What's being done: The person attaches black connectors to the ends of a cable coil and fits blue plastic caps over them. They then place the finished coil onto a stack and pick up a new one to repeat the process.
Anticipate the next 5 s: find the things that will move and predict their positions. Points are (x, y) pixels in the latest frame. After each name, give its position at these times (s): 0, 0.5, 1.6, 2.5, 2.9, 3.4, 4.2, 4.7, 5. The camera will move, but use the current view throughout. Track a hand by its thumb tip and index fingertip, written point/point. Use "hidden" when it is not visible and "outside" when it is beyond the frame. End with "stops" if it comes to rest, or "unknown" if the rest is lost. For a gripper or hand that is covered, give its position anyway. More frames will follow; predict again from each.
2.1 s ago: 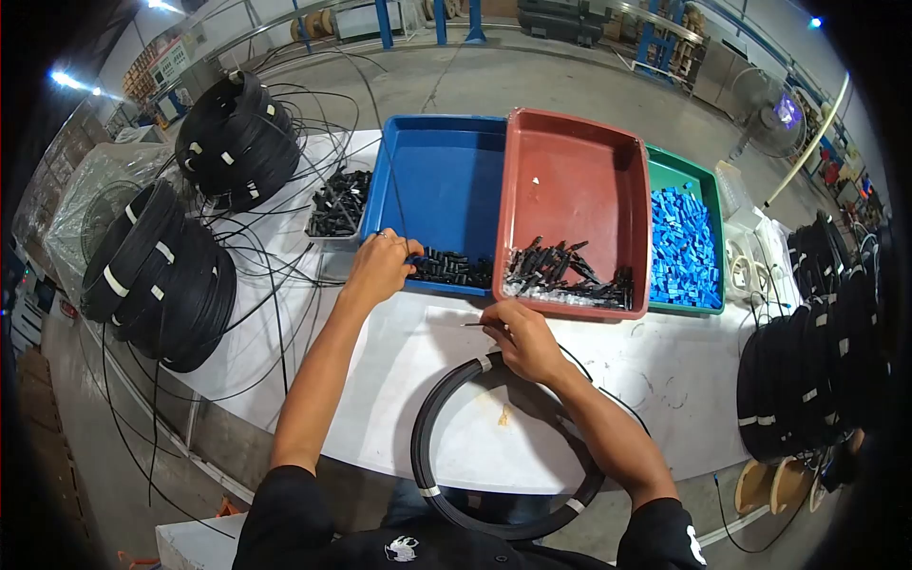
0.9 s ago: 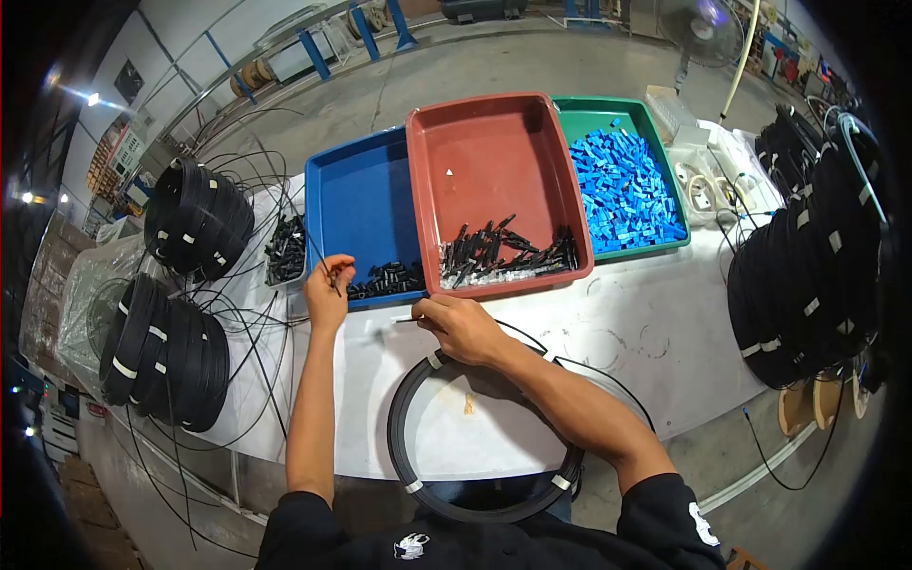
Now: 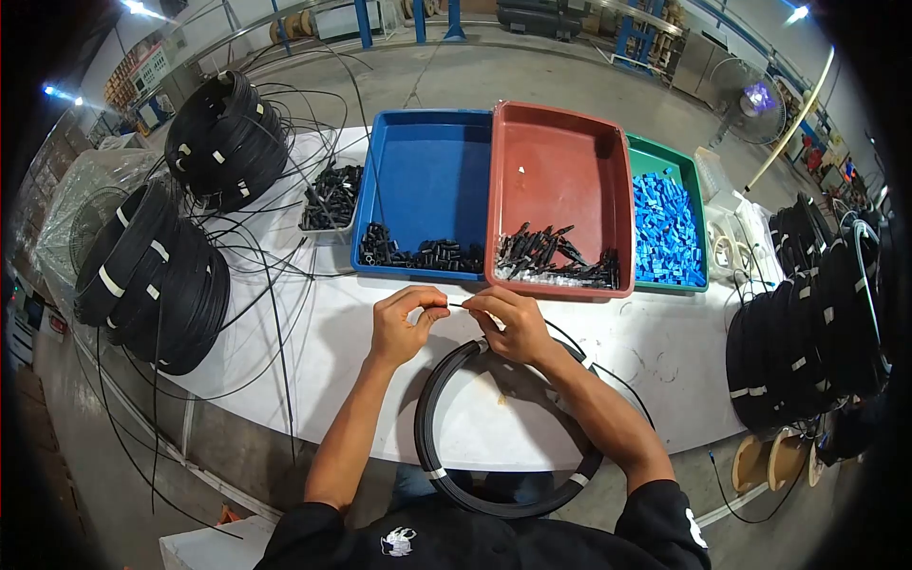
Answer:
long black connector body: hidden hidden hidden hidden hidden hidden (458, 232) (429, 266) (427, 270)
left hand: (446, 309)/(441, 301) (439, 309)/(443, 299) (448, 305)/(446, 286) (522, 258)/(535, 263) (534, 237)/(545, 229) (546, 264)/(566, 254) (454, 246)/(453, 213) (436, 274)/(430, 248) (431, 281)/(420, 254)

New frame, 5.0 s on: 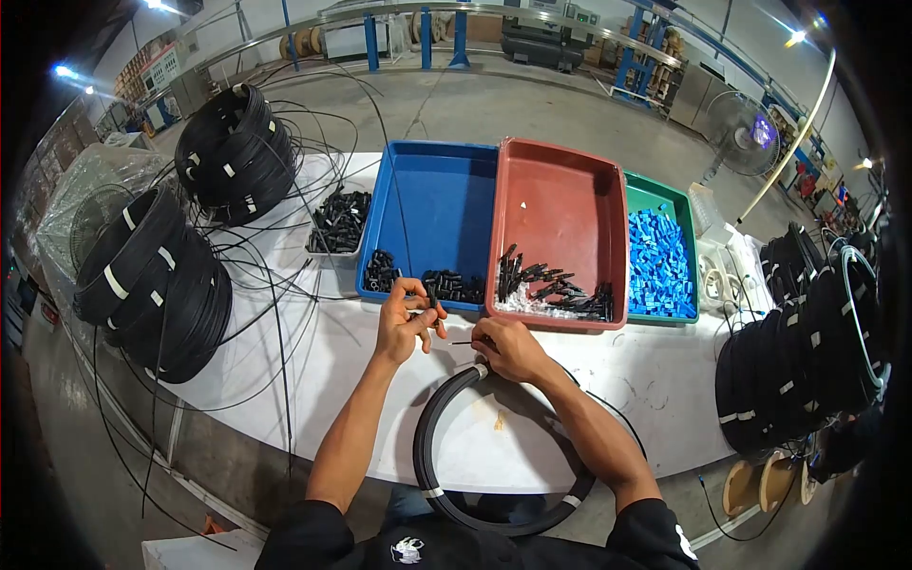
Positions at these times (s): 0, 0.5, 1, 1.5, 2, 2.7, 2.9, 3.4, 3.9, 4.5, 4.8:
long black connector body: (432, 299) (431, 305) (431, 305) (432, 308) (433, 309) (431, 305) (432, 298) (430, 298) (432, 300) (432, 315) (445, 314)
left hand: (435, 309)/(426, 284) (434, 313)/(427, 288) (435, 312)/(417, 290) (437, 315)/(428, 290) (436, 317)/(432, 292) (434, 309)/(431, 293) (435, 309)/(426, 289) (437, 306)/(423, 281) (440, 309)/(429, 286) (442, 316)/(433, 300) (446, 318)/(443, 307)

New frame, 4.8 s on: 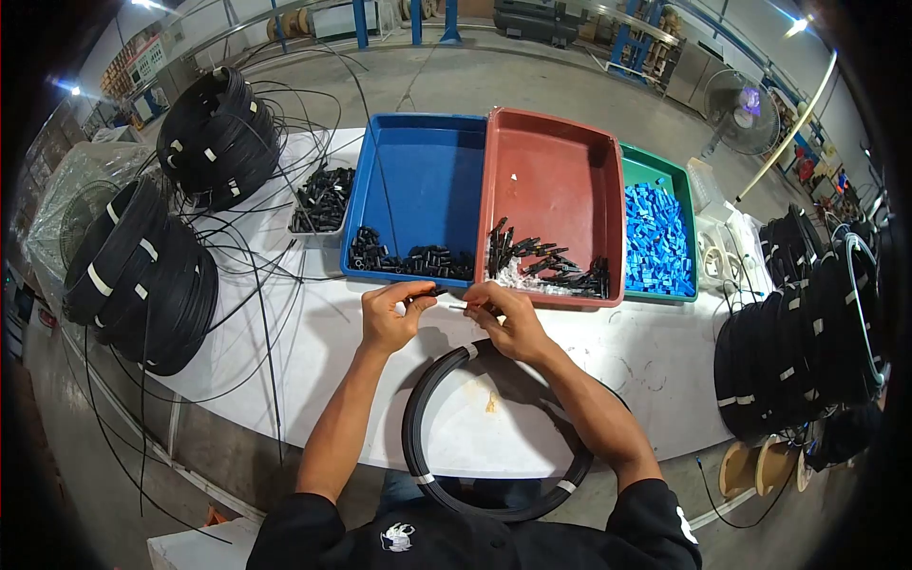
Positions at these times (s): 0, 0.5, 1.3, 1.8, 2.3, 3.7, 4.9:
long black connector body: (432, 292) (440, 294) (447, 304) (443, 301) stops
left hand: (432, 296)/(430, 284) (429, 298)/(431, 287) (430, 305)/(437, 300) (444, 308)/(441, 299) (450, 315)/(427, 295) (454, 312)/(433, 287) (445, 309)/(425, 294)
right hand: (473, 312)/(471, 301) (469, 305)/(466, 296) (468, 313)/(463, 307) (469, 309)/(479, 285) (469, 312)/(481, 284) (468, 307)/(469, 302) (465, 309)/(471, 298)

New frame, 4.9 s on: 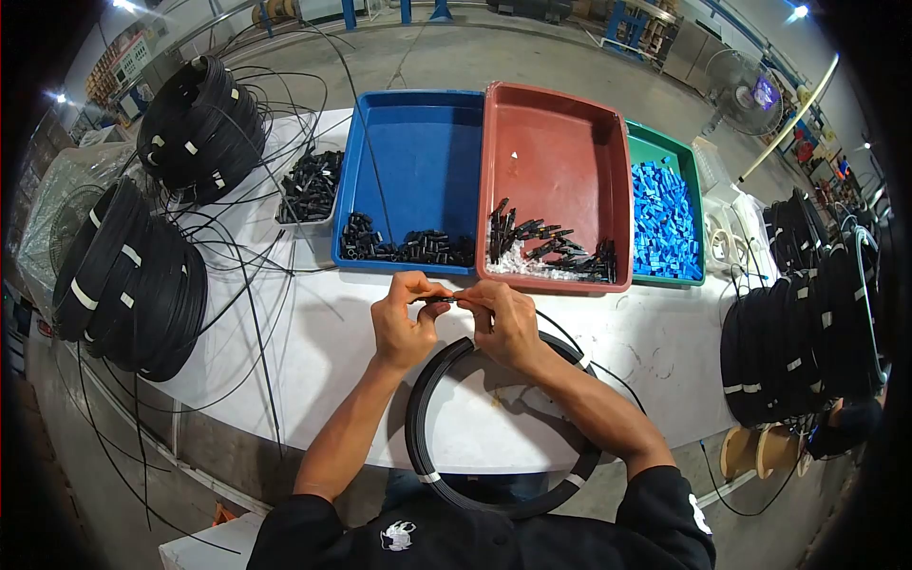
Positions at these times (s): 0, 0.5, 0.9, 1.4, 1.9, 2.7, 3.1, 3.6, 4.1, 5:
left hand: (445, 300)/(424, 286) (437, 307)/(410, 295) (438, 303)/(408, 294) (435, 304)/(406, 297) (434, 310)/(410, 295) (422, 300)/(400, 261) (431, 297)/(416, 273) (434, 304)/(427, 279) (426, 319)/(426, 312) (441, 324)/(430, 323)
right hand: (467, 301)/(473, 290) (487, 320)/(469, 298) (486, 310)/(486, 300) (459, 315)/(462, 310) (462, 329)/(460, 317) (477, 300)/(472, 296) (475, 301)/(470, 295) (481, 305)/(472, 296) (471, 321)/(464, 312) (460, 316)/(459, 303)

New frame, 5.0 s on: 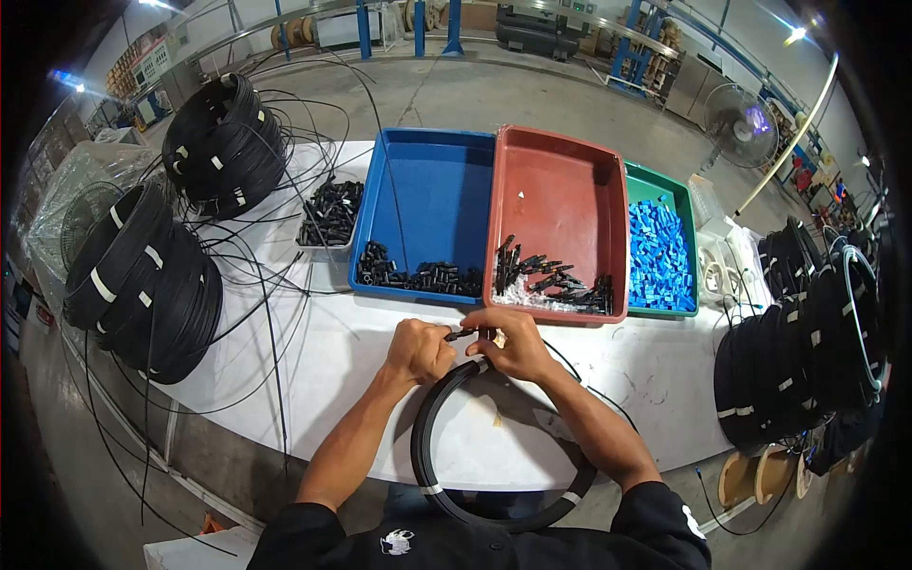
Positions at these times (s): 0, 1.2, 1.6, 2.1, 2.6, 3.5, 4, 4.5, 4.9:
right hand: (468, 340)/(467, 328) (473, 336)/(472, 326) (467, 336)/(470, 330) (477, 334)/(471, 330) (483, 337)/(473, 328) (475, 335)/(477, 338) (486, 340)/(471, 330) stops

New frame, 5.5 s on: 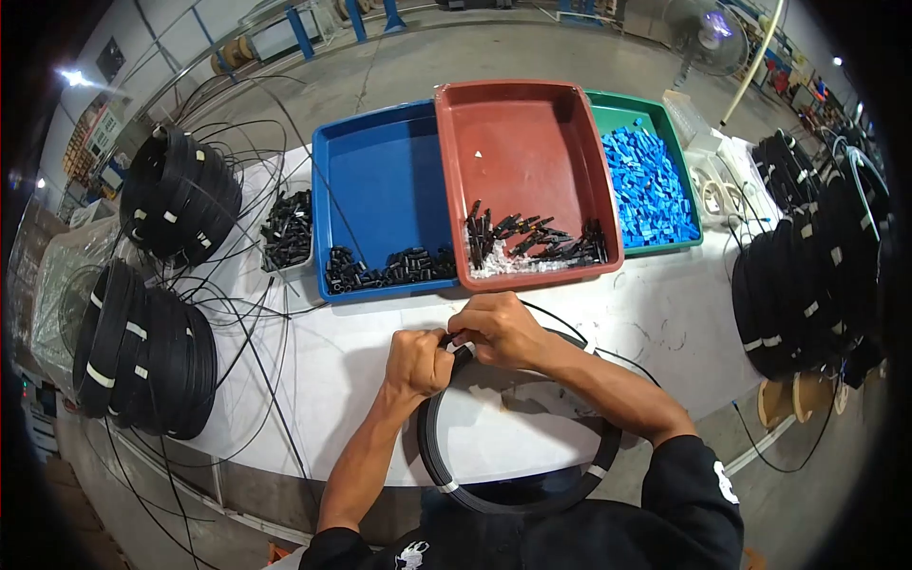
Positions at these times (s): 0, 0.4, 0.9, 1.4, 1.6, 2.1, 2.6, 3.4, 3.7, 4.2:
black cable coil: (519, 423) (526, 425) (532, 437) (554, 437) (557, 429) (557, 422) (556, 420) stops
long black connector body: (446, 339) (446, 343) (525, 259) (597, 251) (576, 262) (561, 259) stops
left hand: (444, 348)/(440, 349) (446, 351)/(446, 356) (412, 380)/(423, 381) (497, 274)/(498, 264) (502, 256)/(508, 247) (504, 243)/(504, 239) (522, 236)/(520, 229) (531, 261)/(520, 241) (542, 263)/(530, 238) (546, 269)/(524, 239)
right hand: (465, 333)/(456, 325) (477, 349)/(452, 338) (562, 275)/(540, 261) (620, 268)/(611, 254) (600, 285)/(585, 268) (584, 278)/(571, 259) (589, 279)/(571, 260) (590, 272)/(576, 263) (588, 277)/(573, 265) (586, 281)/(570, 267)

